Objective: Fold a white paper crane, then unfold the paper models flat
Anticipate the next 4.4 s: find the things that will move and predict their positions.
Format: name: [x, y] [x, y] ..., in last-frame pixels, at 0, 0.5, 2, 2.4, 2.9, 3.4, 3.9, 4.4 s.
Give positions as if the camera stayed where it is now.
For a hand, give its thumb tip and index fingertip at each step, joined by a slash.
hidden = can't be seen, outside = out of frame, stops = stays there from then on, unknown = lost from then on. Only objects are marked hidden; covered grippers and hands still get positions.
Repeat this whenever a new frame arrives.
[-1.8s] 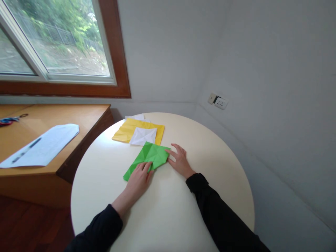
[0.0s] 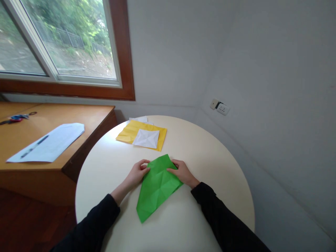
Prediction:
left hand: [153, 168]/[151, 164] [153, 164]/[151, 162] [146, 166]/[152, 168] [147, 176]/[154, 169] [155, 187]/[160, 175] [153, 186]/[159, 179] [149, 211]/[157, 186] [134, 200]/[144, 186]
right hand: [166, 169]/[164, 165] [167, 168]/[168, 168] [171, 171]/[166, 173] [172, 173]/[165, 174] [171, 183]/[166, 173] [169, 189]/[164, 181] [168, 184]/[164, 179] [166, 181]/[162, 178]

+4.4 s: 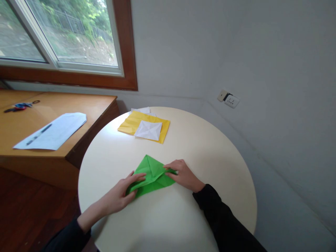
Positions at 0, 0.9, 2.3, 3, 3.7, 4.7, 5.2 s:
green origami paper: [153, 176] [148, 177] [149, 176] [148, 177] [150, 174] [154, 166] [154, 169]
left hand: [134, 190]/[144, 177] [127, 184]/[133, 179] [125, 175]/[129, 169] [128, 174]/[124, 183] [133, 179]/[139, 176] [137, 168]/[139, 164] [128, 167]/[137, 163]
right hand: [167, 173]/[163, 170] [162, 173]/[161, 177] [166, 169]/[169, 173] [160, 172]/[160, 173] [164, 168]/[165, 163] [176, 163]/[169, 157] [178, 164]/[170, 163]

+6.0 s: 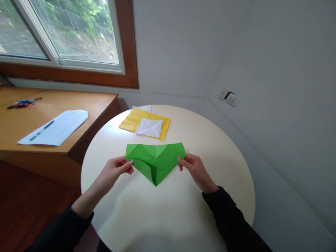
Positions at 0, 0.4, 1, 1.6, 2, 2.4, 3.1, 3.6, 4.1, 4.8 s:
green origami paper: [156, 161] [157, 172] [157, 173] [157, 176] [158, 176] [158, 180] [158, 184] [161, 163] stops
left hand: [135, 163]/[135, 166] [140, 168]/[140, 168] [139, 167]/[139, 169] [140, 170]/[147, 169] [143, 172]/[150, 171] [143, 175]/[147, 175] [140, 179]/[147, 175] [145, 165]/[146, 164] [147, 167]/[150, 166] [144, 174]/[146, 171]
right hand: [177, 158]/[179, 165] [174, 163]/[174, 163] [173, 163]/[176, 165] [174, 164]/[170, 166] [175, 165]/[171, 170] [172, 169]/[168, 172] [176, 189]/[170, 177] [180, 167]/[178, 163] [181, 165]/[173, 158] [181, 165]/[173, 159]

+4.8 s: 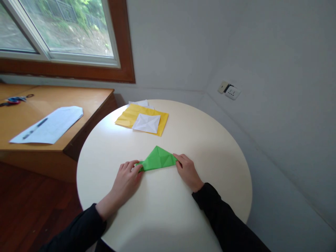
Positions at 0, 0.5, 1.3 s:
left hand: [140, 171]/[142, 168] [139, 166]/[140, 167] [144, 163]/[146, 159]
right hand: [178, 161]/[171, 155] [169, 167]/[167, 157] [170, 161]/[167, 152]

